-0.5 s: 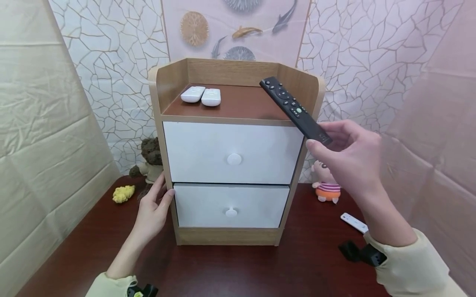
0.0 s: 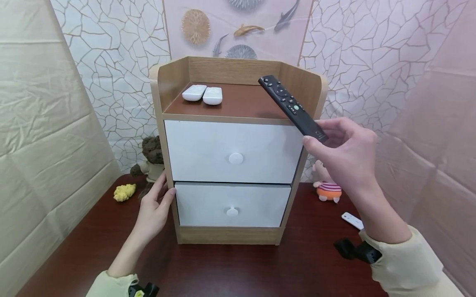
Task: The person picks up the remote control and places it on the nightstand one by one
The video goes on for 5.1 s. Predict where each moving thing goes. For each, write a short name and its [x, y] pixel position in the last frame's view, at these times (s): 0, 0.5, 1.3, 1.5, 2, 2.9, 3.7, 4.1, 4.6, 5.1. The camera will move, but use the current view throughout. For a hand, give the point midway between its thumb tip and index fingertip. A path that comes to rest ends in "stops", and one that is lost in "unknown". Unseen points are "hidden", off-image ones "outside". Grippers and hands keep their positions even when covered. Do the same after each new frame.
black remote control: [292, 108] [294, 109] [302, 108] [302, 106] [289, 100] [263, 94] [249, 87] [250, 93] [249, 97] [246, 98]
right hand: [313, 129] [314, 130] [321, 129] [321, 128] [308, 119] [281, 110] [266, 101] [267, 102] [266, 105] [261, 104]

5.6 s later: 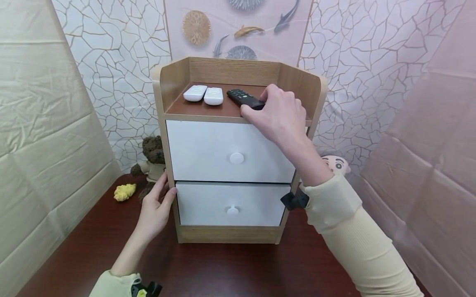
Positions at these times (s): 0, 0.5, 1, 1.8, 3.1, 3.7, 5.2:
black remote control: [245, 99] [245, 99] [244, 99] [245, 99] [238, 97] stops
right hand: [259, 104] [258, 105] [256, 104] [256, 105] [242, 106] [243, 104] [386, 189]

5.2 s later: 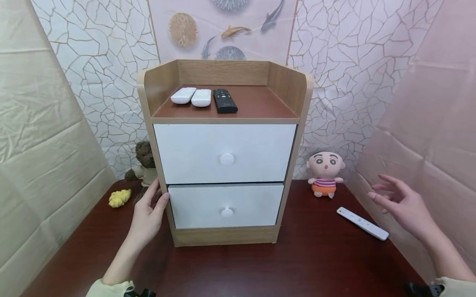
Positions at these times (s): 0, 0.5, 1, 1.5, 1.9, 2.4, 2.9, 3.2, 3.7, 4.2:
slim white remote control: [362, 224] [362, 224] [362, 224] [361, 222] [366, 220] [363, 219] [359, 217] [357, 217] [352, 215] [353, 214]
right hand: [378, 183] [372, 207] [374, 216] [376, 222] [378, 230] [373, 227] [374, 229] [374, 229] [374, 226] [377, 223]

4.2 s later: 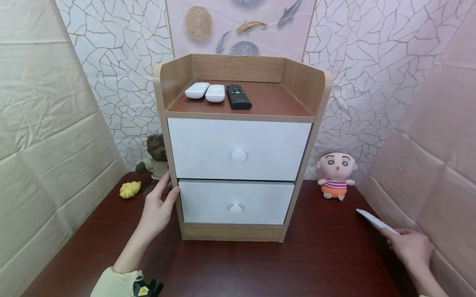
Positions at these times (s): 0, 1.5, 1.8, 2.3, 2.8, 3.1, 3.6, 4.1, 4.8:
slim white remote control: [377, 222] [372, 185] [372, 177] [378, 166] [379, 157] [378, 152] [374, 146] [352, 138] [322, 118]
right hand: [390, 229] [389, 199] [389, 193] [396, 185] [401, 179] [401, 177] [401, 173] [379, 164] [349, 137]

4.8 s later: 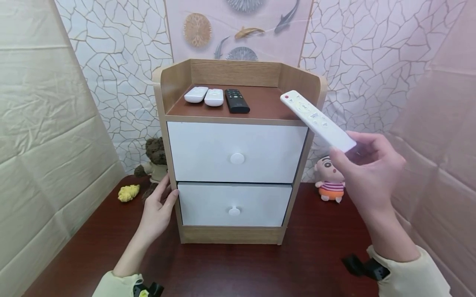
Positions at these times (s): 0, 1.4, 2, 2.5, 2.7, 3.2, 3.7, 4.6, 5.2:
slim white remote control: [318, 121] [287, 92] [268, 84] [266, 87] [264, 91] [261, 94] [262, 99] stops
right hand: [344, 140] [306, 108] [287, 101] [282, 100] [278, 101] [276, 101] [275, 103] [270, 106] [282, 109]

